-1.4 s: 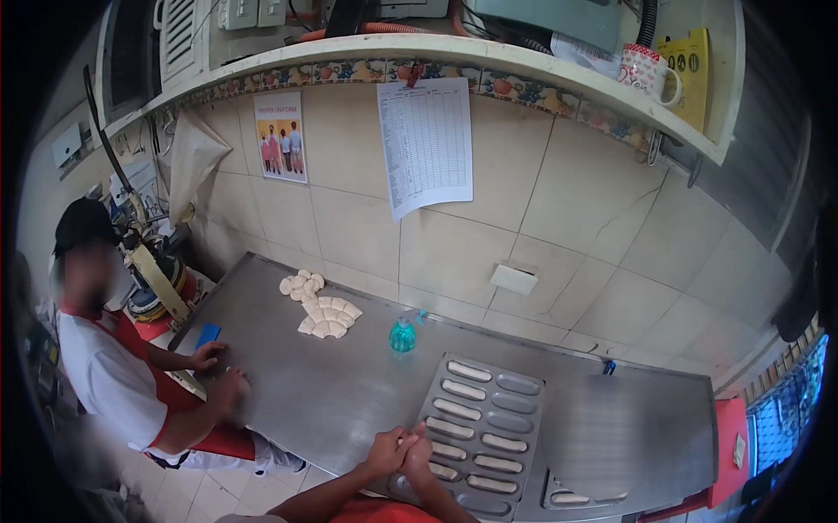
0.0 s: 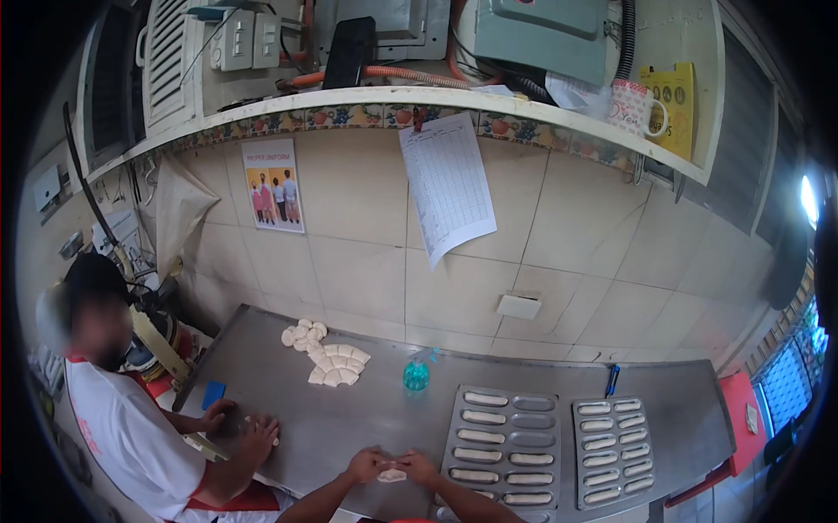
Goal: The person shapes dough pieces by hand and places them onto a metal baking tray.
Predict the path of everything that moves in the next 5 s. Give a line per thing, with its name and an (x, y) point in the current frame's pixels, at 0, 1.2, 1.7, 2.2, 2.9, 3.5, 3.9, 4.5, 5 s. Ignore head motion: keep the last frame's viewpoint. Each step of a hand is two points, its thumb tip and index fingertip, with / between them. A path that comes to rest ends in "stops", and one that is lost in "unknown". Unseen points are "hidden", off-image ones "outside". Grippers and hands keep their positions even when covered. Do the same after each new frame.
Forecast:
pale dough piece: (392, 475) (391, 475) (390, 469) (388, 470) hidden hidden (387, 463) (388, 472) (386, 458)
left hand: (390, 468)/(392, 458) (389, 477)/(386, 468) (389, 472)/(387, 462) (387, 478)/(386, 466) (464, 413)/(460, 413) (530, 437)/(530, 430) (414, 453)/(403, 435) (400, 470)/(393, 455) (401, 450)/(394, 435)
right hand: (395, 467)/(393, 456) (395, 481)/(394, 472) (397, 473)/(395, 463) (395, 476)/(394, 466) (393, 479)/(392, 461) (396, 487)/(397, 469) (435, 515)/(440, 495) outside/(473, 516) (431, 520)/(434, 501)

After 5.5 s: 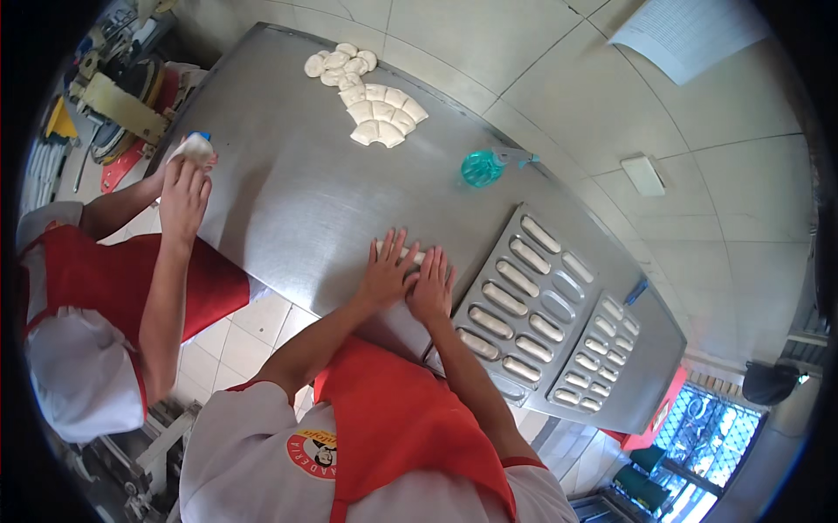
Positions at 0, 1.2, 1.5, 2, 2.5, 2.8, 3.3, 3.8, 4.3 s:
pale dough piece: (403, 254) (483, 293) (570, 293) (560, 282) (567, 284) stops
pale dough piece: hidden hidden hidden hidden (348, 129) (363, 127) (424, 296) (449, 322) (380, 292)
pale dough piece: hidden hidden hidden hidden (369, 127) (379, 135) (399, 179) stops
left hand: (417, 272)/(415, 240) (449, 281)/(457, 272) (542, 276)/(546, 271) (532, 272)/(539, 265) (403, 140)/(393, 146) (375, 136)/(363, 132) (412, 277)/(411, 272) (453, 308)/(439, 308) (369, 275)/(374, 259)
right hand: (412, 278)/(432, 250) (493, 304)/(498, 293) (569, 303)/(574, 293) (561, 293)/(564, 287) (546, 349)/(549, 341) (483, 369)/(486, 362) (434, 289)/(425, 286) (460, 300)/(440, 303) (383, 315)/(383, 299)

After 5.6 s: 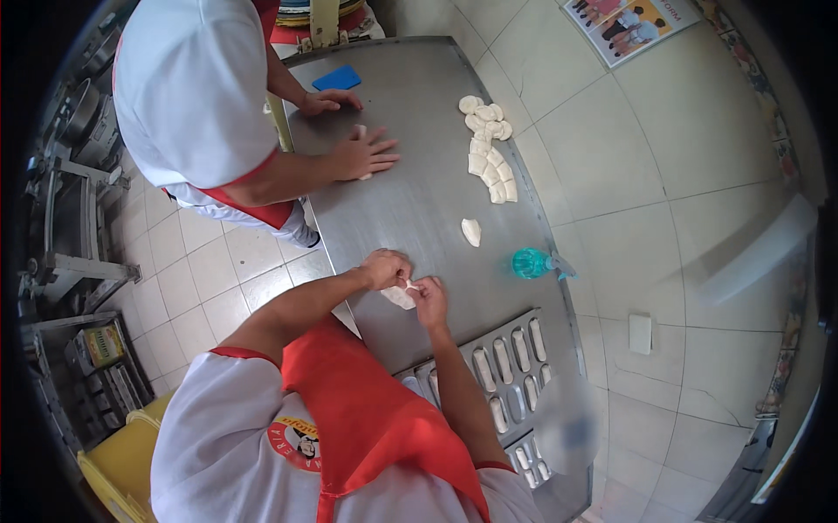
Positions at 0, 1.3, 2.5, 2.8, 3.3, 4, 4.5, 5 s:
pale dough piece: (399, 294) (397, 291) (399, 308) (423, 269) (411, 280) (426, 271) (412, 281) (413, 282)
left hand: (402, 285)/(409, 277) (386, 293)/(383, 280) (363, 297)/(371, 269) (387, 303)/(392, 266) (421, 312)/(437, 280) (442, 286)/(452, 255) (370, 269)/(382, 248) (398, 276)/(411, 262)
right hand: (410, 289)/(414, 276) (383, 295)/(391, 282) (363, 303)/(376, 285) (419, 240)/(438, 230) (410, 276)/(428, 259) (424, 279)/(448, 267) (389, 273)/(399, 264) (420, 302)/(434, 305)

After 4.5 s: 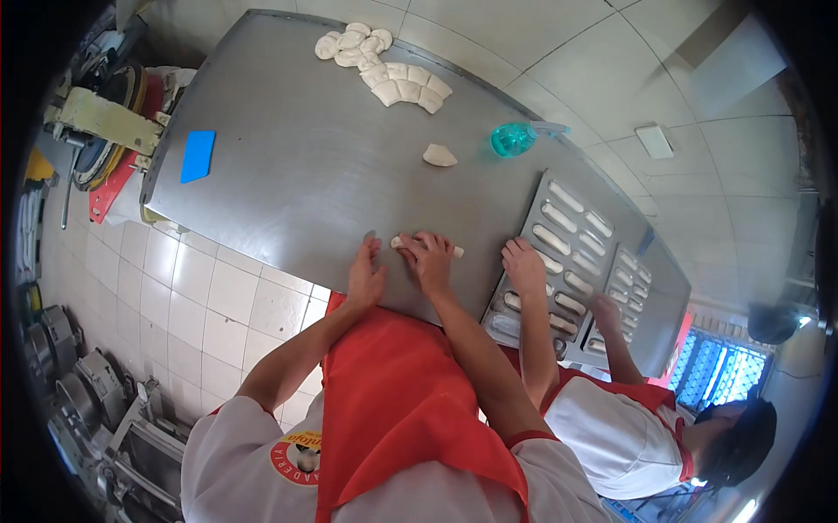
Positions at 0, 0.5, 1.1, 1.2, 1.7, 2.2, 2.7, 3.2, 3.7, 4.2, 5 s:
pale dough piece: (427, 247) (428, 244) (475, 290) (508, 304) (517, 305) stops
pale dough piece: (439, 156) (439, 156) (439, 156) (439, 156) (439, 156) (439, 156) (453, 242) (486, 243) (481, 269) (425, 242) (421, 244)
left hand: (383, 264)/(375, 236) (410, 248)/(410, 226) (448, 284)/(451, 271) (483, 298)/(486, 285) (489, 301)/(493, 290) (470, 223)/(461, 200) (454, 219)/(446, 225) (491, 230)/(475, 233) (469, 273)/(469, 267) (402, 273)/(419, 253) (419, 237)/(420, 227)
right hand: (401, 252)/(402, 237) (445, 249)/(457, 238) (492, 301)/(494, 292) (519, 309)/(521, 299) (520, 312)/(525, 303) (521, 319)/(536, 310) (452, 249)/(467, 234) (500, 243)/(477, 232) (510, 247)/(495, 252) (417, 275)/(416, 255) (426, 242)/(435, 227)

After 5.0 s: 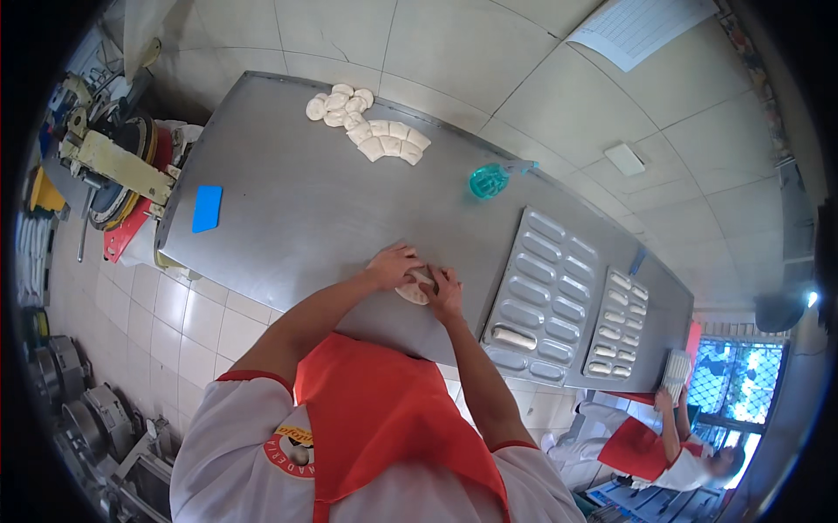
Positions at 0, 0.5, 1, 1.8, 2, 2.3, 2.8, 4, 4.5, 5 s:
pale dough piece: (415, 288) (413, 289) (413, 297) (414, 290) (429, 260) (404, 300) (423, 264) (519, 315) stops
pale dough piece: (410, 153) (410, 153) (410, 153) (410, 153) (410, 153) (410, 153) (410, 153) (410, 153) (403, 151) (439, 261)
left hand: (413, 281)/(414, 272) (406, 293)/(404, 281) (407, 301)/(406, 286) (367, 312)/(355, 277) (403, 313)/(396, 270) (417, 347)/(426, 304) (434, 246)/(432, 220) (492, 314)/(497, 304) (399, 164)/(403, 154) (446, 258)/(446, 260)
right hand: (420, 286)/(428, 272) (415, 298)/(420, 285) (411, 304)/(416, 288) (404, 283)/(411, 262) (420, 233)/(436, 217) (398, 309)/(414, 289) (418, 246)/(435, 225) (525, 326)/(530, 316) (510, 344)/(520, 334) (458, 262)/(450, 255)

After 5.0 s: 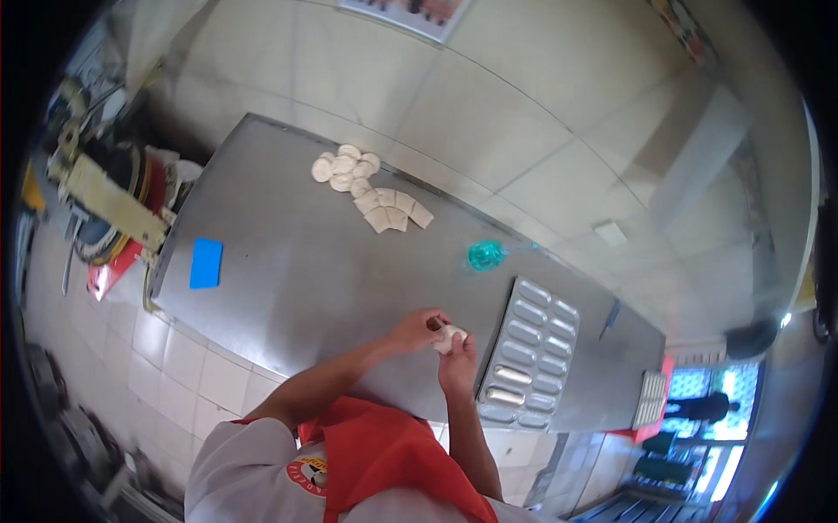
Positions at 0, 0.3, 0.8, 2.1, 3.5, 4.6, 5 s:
pale dough piece: (448, 339) (465, 343) (421, 350) (426, 358) (420, 371) (436, 320) (424, 358)
left hand: (450, 333)/(449, 332) (474, 337)/(461, 342) (414, 372)/(419, 356) (418, 353)/(420, 338) (401, 392)/(394, 366) (452, 296)/(450, 275) (397, 359)/(404, 343)
right hand: (461, 336)/(452, 328) (482, 332)/(463, 334) (410, 374)/(413, 354) (427, 352)/(429, 340) (404, 383)/(410, 364) (429, 308)/(440, 280) (432, 369)/(435, 352)

